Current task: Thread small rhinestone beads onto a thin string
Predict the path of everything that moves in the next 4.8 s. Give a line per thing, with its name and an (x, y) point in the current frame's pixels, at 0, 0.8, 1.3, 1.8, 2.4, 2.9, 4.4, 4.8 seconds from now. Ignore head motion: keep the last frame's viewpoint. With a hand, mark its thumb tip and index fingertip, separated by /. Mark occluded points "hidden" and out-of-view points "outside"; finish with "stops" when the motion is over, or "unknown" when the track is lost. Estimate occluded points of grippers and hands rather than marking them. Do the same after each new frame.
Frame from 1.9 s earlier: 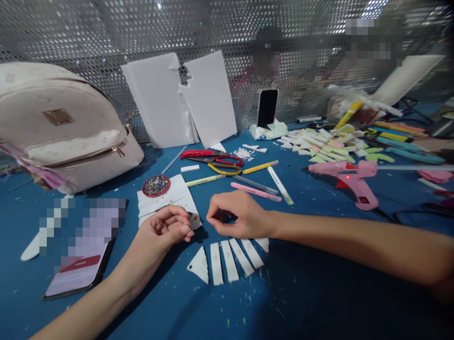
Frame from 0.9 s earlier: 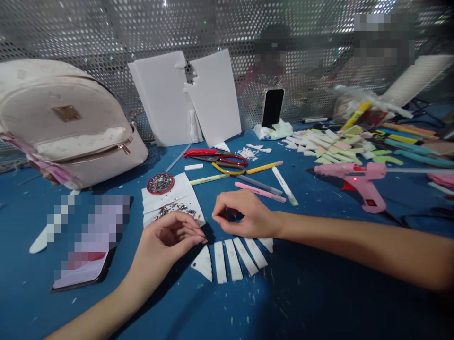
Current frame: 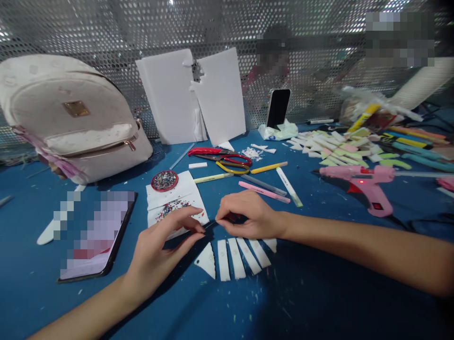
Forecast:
thin black string: (211, 223) (211, 223) (211, 223) (210, 223) (211, 223) (210, 223) (213, 239) hidden
left hand: (198, 233)/(201, 211) (197, 231)/(197, 210) (198, 231)/(197, 212) (198, 230)/(198, 212) (197, 230)/(200, 222) (198, 232)/(201, 226) (204, 238)/(208, 244) (207, 239)/(205, 243)
right hand: (221, 220)/(222, 226) (219, 219)/(220, 224) (220, 220)/(220, 223) (220, 220)/(220, 223) (219, 219)/(220, 224) (220, 219)/(220, 224) (219, 231)/(218, 234) (219, 243)/(216, 241)

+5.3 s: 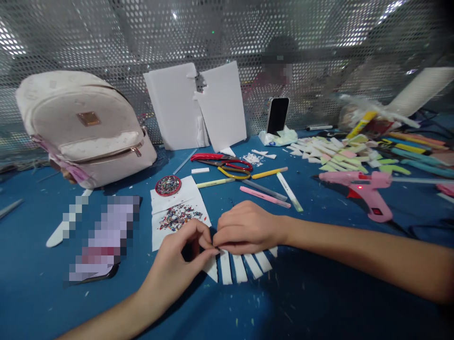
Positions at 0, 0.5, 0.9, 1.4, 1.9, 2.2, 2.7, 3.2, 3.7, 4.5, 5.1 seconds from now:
left hand: (213, 245)/(209, 247) (216, 250)/(213, 250) (214, 253)/(219, 260) (216, 254)/(221, 263) (214, 252)/(220, 262) (207, 252)/(216, 263) (173, 204)/(175, 205) (175, 213)/(176, 218) (168, 208)/(167, 211) (203, 231)/(199, 221) (205, 234)/(201, 223)
right hand: (221, 249)/(215, 244) (221, 247)/(219, 246) (225, 233)/(220, 238) (224, 232)/(215, 240) (220, 234)/(215, 239) (218, 230)/(217, 229) (217, 222)/(216, 225) (217, 222)/(216, 224) (217, 221)/(217, 223) (226, 223)/(228, 226) (225, 226)/(226, 229)

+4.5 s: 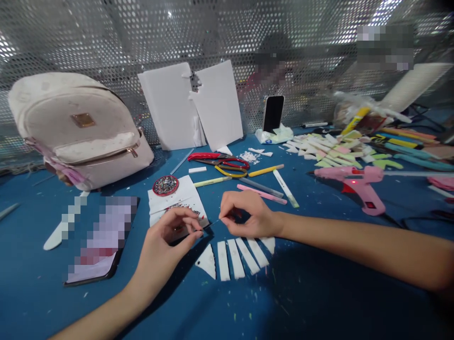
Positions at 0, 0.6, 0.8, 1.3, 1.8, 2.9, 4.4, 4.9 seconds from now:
thin black string: (214, 222) (214, 225) (213, 225) (212, 229) (211, 234) (213, 224) stops
left hand: (201, 229)/(196, 219) (203, 232)/(198, 221) (203, 232)/(198, 221) (202, 232)/(203, 230) (209, 233)/(204, 228) (210, 229)/(210, 233) (202, 229)/(199, 220) (202, 229)/(199, 220)
right hand: (223, 220)/(225, 223) (222, 223)/(223, 227) (221, 224)/(222, 228) (221, 227)/(220, 232) (216, 235)/(212, 234) (217, 221)/(215, 223) (223, 221)/(226, 222) (223, 221)/(226, 222)

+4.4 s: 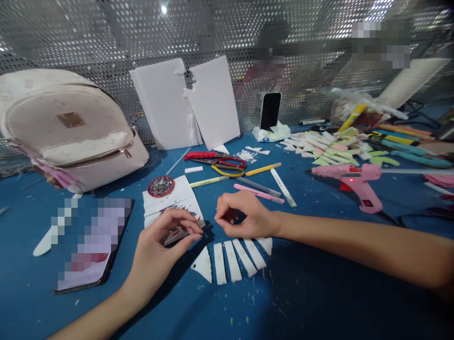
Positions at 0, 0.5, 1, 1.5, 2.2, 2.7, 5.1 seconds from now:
thin black string: (211, 224) (210, 224) (211, 223) (209, 225) (209, 225) (210, 226) (235, 231)
left hand: (198, 231)/(194, 222) (198, 231)/(194, 222) (198, 231)/(194, 223) (196, 229)/(198, 229) (197, 228)/(202, 229) (199, 229)/(202, 230) (202, 235)/(206, 240)

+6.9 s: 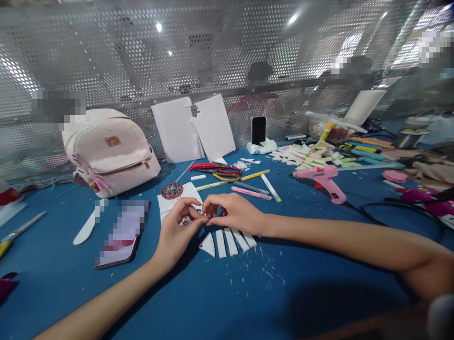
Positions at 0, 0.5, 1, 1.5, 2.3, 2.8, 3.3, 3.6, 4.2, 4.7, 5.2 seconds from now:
thin black string: (211, 216) (209, 213) (215, 208) (213, 193) (220, 196) (220, 197) (222, 199) (225, 203) (225, 205) (224, 211) (223, 208)
left hand: (205, 217)/(199, 206) (203, 214)/(200, 207) (216, 223)/(217, 202) (202, 208)/(204, 208) (201, 208)/(203, 208) (204, 210)/(205, 210) (203, 208)/(206, 209) (216, 204)/(216, 192) (224, 202)/(220, 201) (216, 207)/(217, 208) (214, 208)/(216, 209)
right hand: (206, 223)/(203, 216) (211, 211)/(211, 212) (212, 193)/(215, 195) (223, 167)/(224, 170) (226, 163)/(227, 165) (225, 165)/(226, 167) (223, 169)/(225, 170) (218, 181)/(219, 183) (216, 189)/(218, 190) (218, 188)/(220, 190) (222, 189)/(223, 190)

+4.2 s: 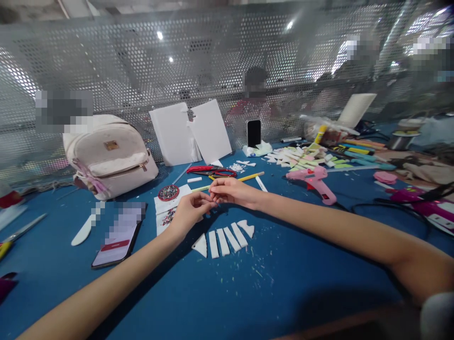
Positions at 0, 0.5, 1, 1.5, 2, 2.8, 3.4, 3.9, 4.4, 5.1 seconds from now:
left hand: (217, 203)/(214, 202) (210, 208)/(210, 209) stops
right hand: (210, 190)/(212, 191) (212, 189)/(214, 191) (216, 190)/(217, 191) (218, 188)/(217, 188) (214, 202)/(212, 199) (214, 204)/(210, 201) (214, 204)/(210, 202) stops

